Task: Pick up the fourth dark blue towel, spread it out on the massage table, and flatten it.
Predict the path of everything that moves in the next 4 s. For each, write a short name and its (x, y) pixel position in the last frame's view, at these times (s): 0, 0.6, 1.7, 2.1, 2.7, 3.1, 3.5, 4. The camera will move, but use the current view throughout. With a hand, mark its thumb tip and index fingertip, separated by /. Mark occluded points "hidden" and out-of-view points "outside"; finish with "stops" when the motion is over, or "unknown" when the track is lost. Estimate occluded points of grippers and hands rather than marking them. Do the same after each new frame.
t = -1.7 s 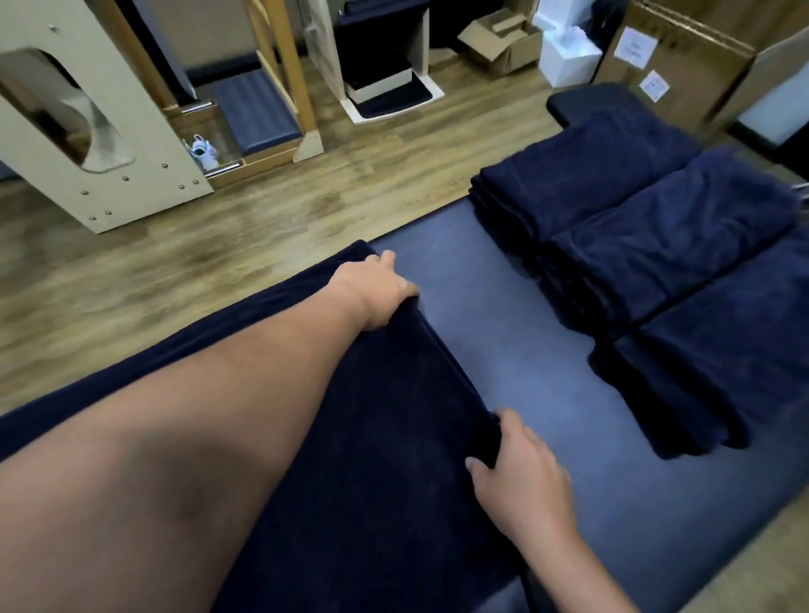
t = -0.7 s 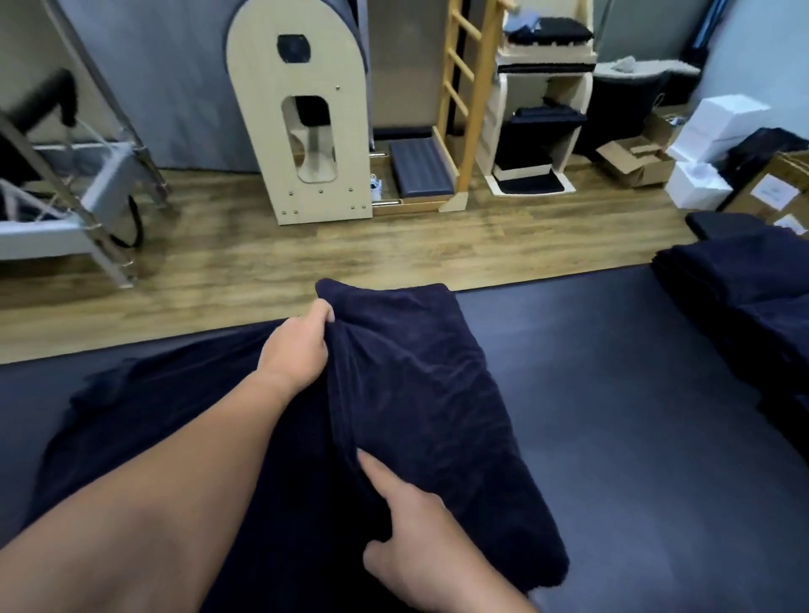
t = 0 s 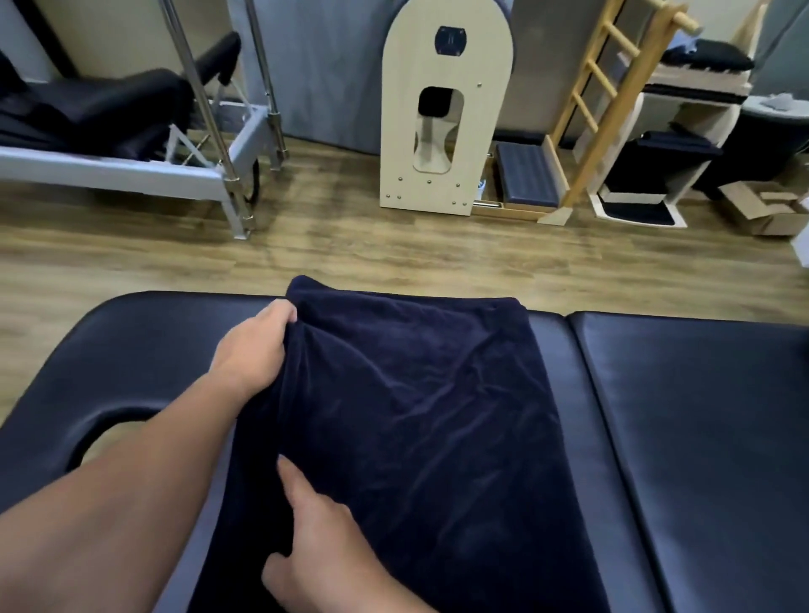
dark blue towel: (411, 455) (400, 433) (405, 441) (402, 451) (387, 467) (387, 462) (390, 469) (376, 573)
left hand: (263, 339)/(287, 330) (357, 376)/(304, 345) (340, 371)/(329, 333) (345, 500)/(329, 450) outside/(328, 537) outside/(275, 560) outside/(273, 583) outside
right hand: (270, 558)/(278, 445) (450, 400)/(467, 360) (430, 425)/(435, 366) (425, 531)/(439, 445) outside/(473, 537) outside/(506, 564) outside/(512, 579) outside

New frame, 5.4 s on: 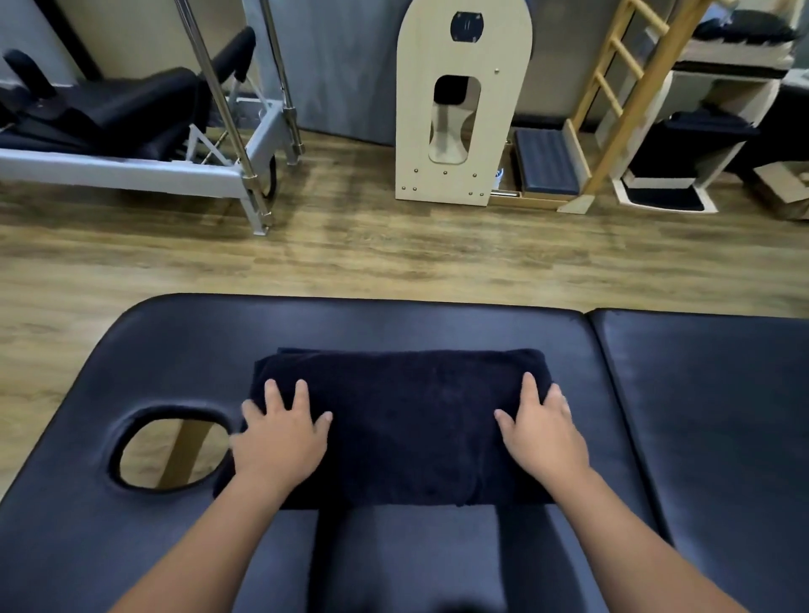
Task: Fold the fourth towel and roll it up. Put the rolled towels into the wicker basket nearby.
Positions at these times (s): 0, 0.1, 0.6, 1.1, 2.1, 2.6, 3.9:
dark blue towel: (404, 427) (407, 425) (414, 468) outside outside outside outside
left hand: (324, 410)/(298, 379) (328, 412)/(298, 377) (323, 453)/(295, 401) (347, 588)/(344, 502) outside outside outside
right hand: (501, 409)/(533, 373) (497, 405)/(528, 363) (502, 452)/(534, 391) outside/(613, 572) outside outside outside

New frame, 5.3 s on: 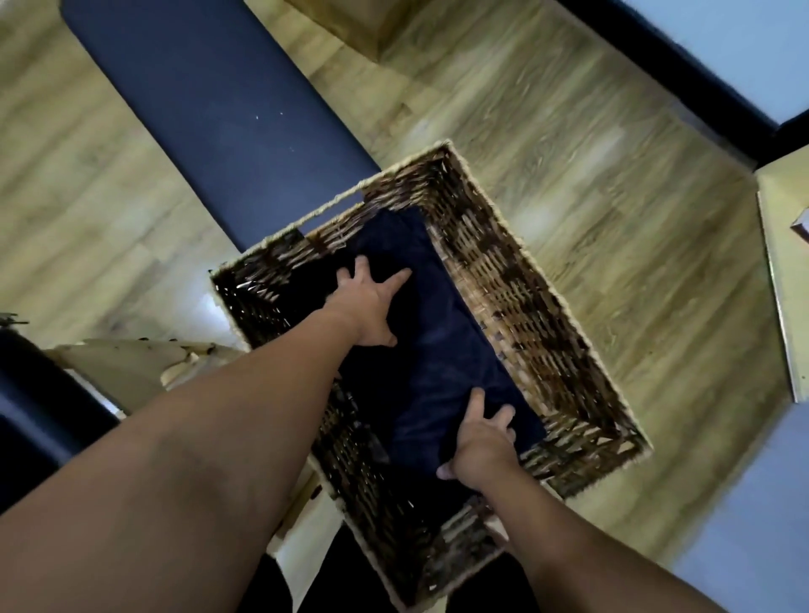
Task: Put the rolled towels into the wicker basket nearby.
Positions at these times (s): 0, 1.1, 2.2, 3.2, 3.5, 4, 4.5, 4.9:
dark blue towel: (423, 354) (423, 416) stops
folded dark blue towel: hidden outside outside (381, 282) (379, 285) (378, 286) (365, 287) (365, 287)
left hand: (390, 344)/(403, 270) outside outside (323, 311)/(286, 281) (355, 362)/(317, 303) (356, 328)/(280, 270) (283, 379)/(273, 365) outside
right hand: (438, 470)/(477, 388) outside (241, 562)/(220, 416) (433, 254)/(445, 192) (432, 307)/(412, 232) (415, 298)/(401, 218) (353, 347)/(353, 302) outside/(45, 459)

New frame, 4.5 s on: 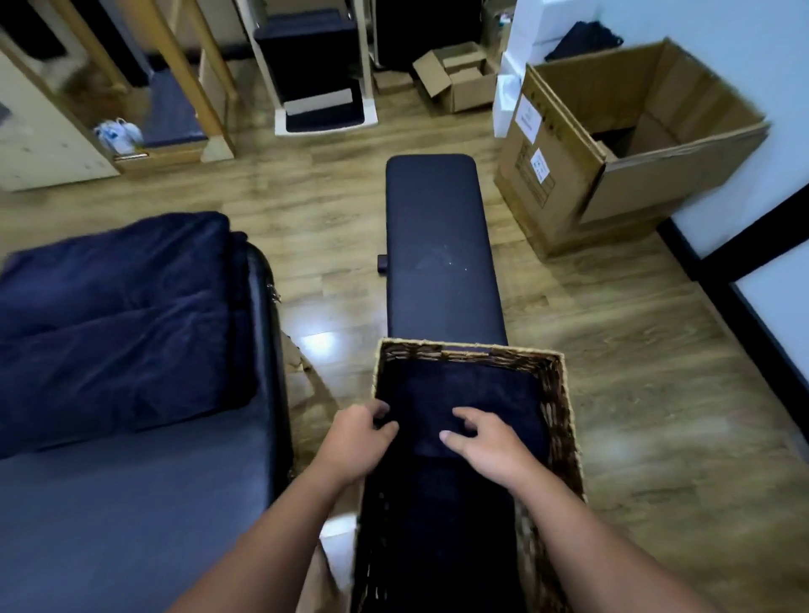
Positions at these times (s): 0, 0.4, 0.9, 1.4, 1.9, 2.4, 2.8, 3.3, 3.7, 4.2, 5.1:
folded dark blue towel: (120, 373) (120, 373) (163, 375) (184, 393) (412, 456) (467, 513) (464, 522) (462, 516) (457, 494) stops
folded dark blue towel: (120, 269) (120, 269) (120, 269) (120, 269) (120, 269) (120, 269) (120, 269) (120, 269) (120, 269) (120, 269) (177, 294)
left hand: (393, 425)/(389, 413) (160, 427)/(165, 411) (48, 393)/(22, 353) (84, 417)/(59, 376) (345, 467)/(324, 411) (419, 506)/(392, 459) (452, 540)/(422, 469) (438, 517)/(405, 464) (368, 488)/(367, 485) (104, 376)/(107, 381) (101, 305)/(82, 273)
right hand: (440, 435)/(452, 410) (256, 406)/(283, 382) (167, 352)/(208, 305) (215, 376)/(230, 326) (485, 459)/(498, 411) (531, 516)/(551, 471) (487, 529)/(518, 484) (483, 509)/(515, 468) (420, 496)/(438, 472) (221, 364)/(246, 352) (181, 282)/(215, 237)

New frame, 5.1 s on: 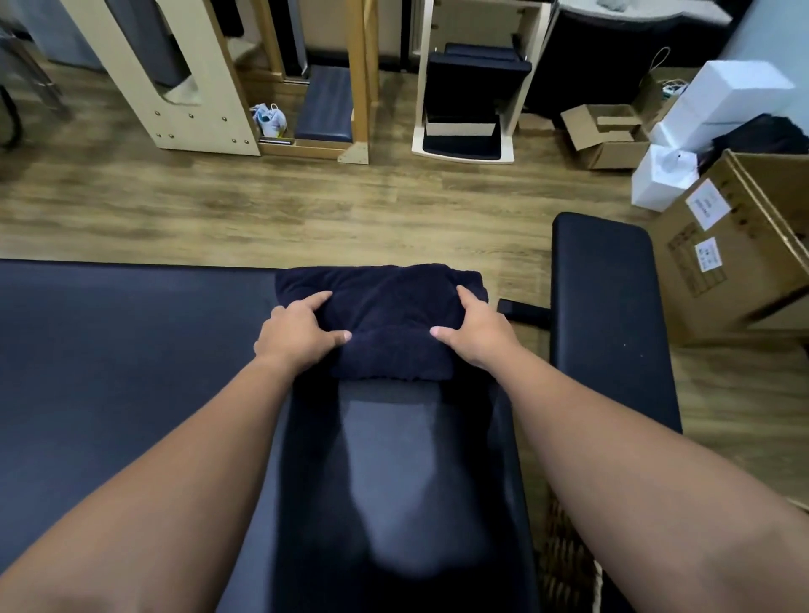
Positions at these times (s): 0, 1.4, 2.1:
folded dark blue towel: (382, 321) outside outside
left hand: (353, 333)/(328, 290) outside outside
right hand: (432, 327)/(463, 283) outside outside

